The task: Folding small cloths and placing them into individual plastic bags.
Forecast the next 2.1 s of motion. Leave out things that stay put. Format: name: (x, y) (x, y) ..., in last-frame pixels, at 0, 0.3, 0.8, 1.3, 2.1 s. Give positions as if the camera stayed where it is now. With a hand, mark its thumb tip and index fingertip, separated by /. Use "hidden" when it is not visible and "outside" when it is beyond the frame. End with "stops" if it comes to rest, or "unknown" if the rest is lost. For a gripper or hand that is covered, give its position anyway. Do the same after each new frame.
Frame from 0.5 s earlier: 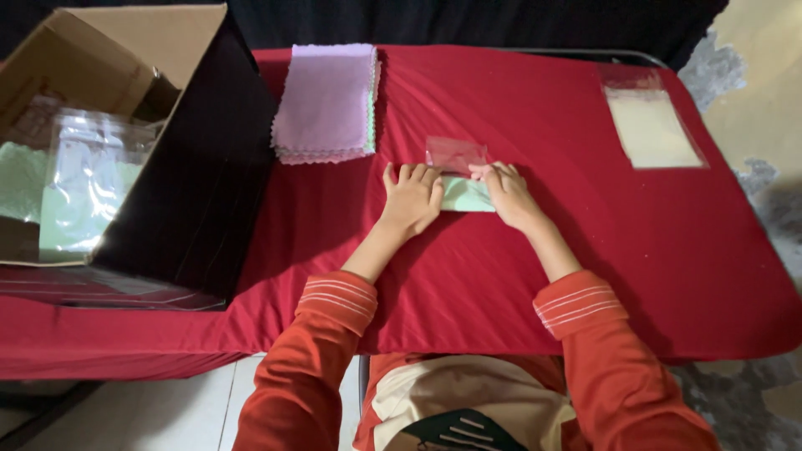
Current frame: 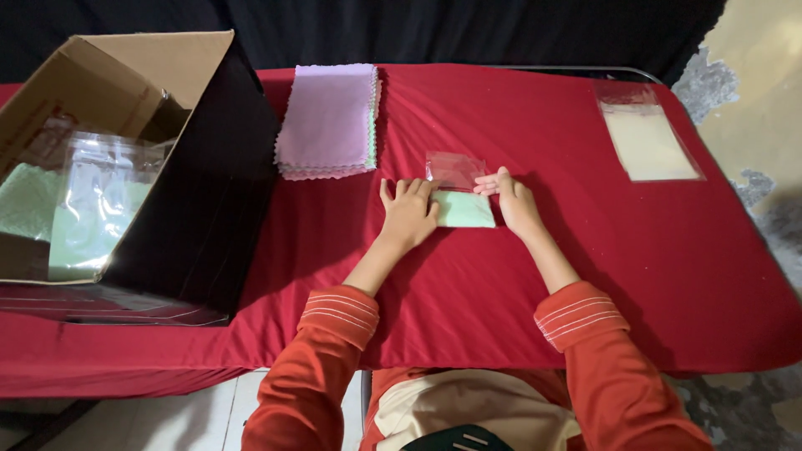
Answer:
clear plastic bag with folded green cloth: (460, 193) (459, 194) (461, 192) (456, 197) (437, 160)
left hand: (437, 203)/(438, 187) (436, 207)/(433, 190) (437, 195)/(434, 191) (432, 192)/(423, 192) (416, 164)/(416, 161)
right hand: (497, 168)/(476, 184) (500, 167)/(476, 182) (512, 168)/(480, 178) (482, 197)/(488, 190) (480, 178)/(478, 179)

